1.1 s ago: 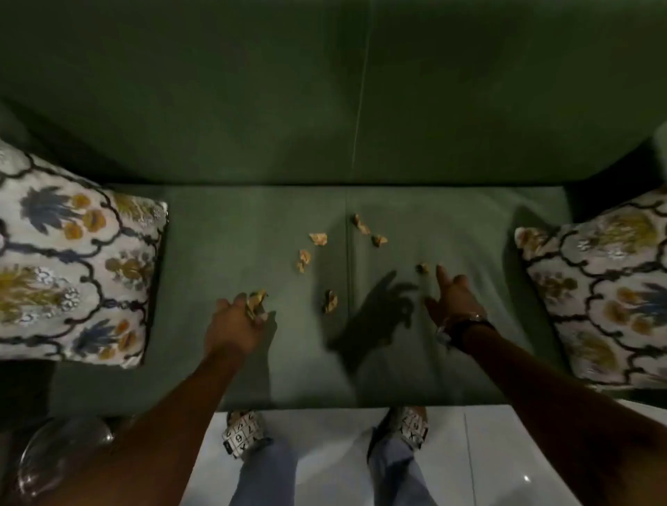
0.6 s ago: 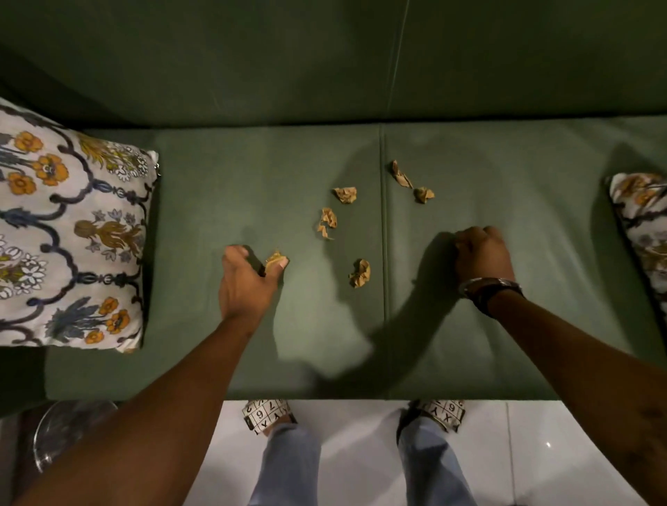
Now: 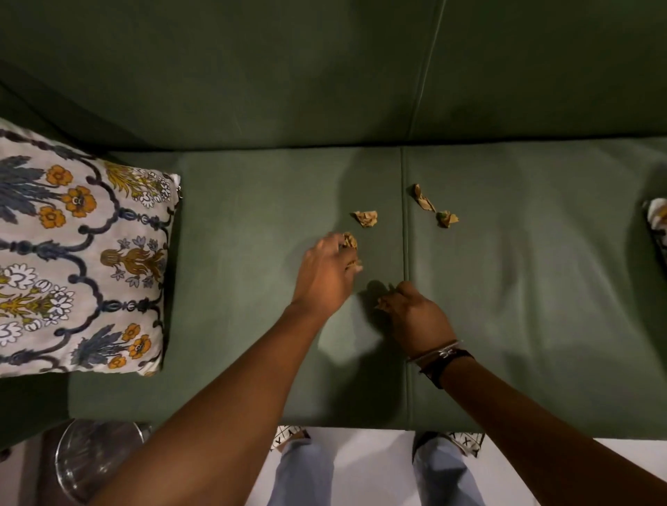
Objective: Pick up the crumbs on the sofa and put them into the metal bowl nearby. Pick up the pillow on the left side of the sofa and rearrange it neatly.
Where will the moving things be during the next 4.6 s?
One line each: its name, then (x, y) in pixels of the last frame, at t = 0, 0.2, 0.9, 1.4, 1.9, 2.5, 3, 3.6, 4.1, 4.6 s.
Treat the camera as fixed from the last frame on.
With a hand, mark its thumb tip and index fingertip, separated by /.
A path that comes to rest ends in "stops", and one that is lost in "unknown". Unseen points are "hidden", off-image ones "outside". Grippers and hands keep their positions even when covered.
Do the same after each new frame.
crumpled tan scrap: (349, 245) (353, 260) (108, 474) hidden hidden hidden hidden hidden hidden hidden
crumpled tan scrap: (384, 304) (376, 266) (157, 437) hidden hidden hidden hidden hidden hidden hidden
crumpled tan scrap: (366, 218) (366, 218) (366, 218) (366, 218) (366, 218) (346, 263) hidden hidden hidden hidden
white floral pillow: (68, 261) (68, 261) (68, 261) (68, 261) (68, 261) (68, 261) (68, 261) (68, 261) (44, 213) (150, 105)
left hand: (352, 266)/(350, 260) (338, 272)/(345, 263) (113, 477)/(113, 482) (73, 491)/(69, 490) (342, 239)/(322, 213) (347, 264)/(348, 264) (94, 480)/(88, 481) (4, 412)/outside outside outside/(12, 101)
right hand: (385, 307)/(385, 302) (379, 270)/(373, 267) (164, 434)/(157, 433) (111, 471)/(90, 455) (427, 225)/(440, 194) (411, 205)/(419, 192) (133, 453)/(137, 452) (37, 312)/(72, 284) (16, 139)/(36, 121) (138, 117)/(217, 78)

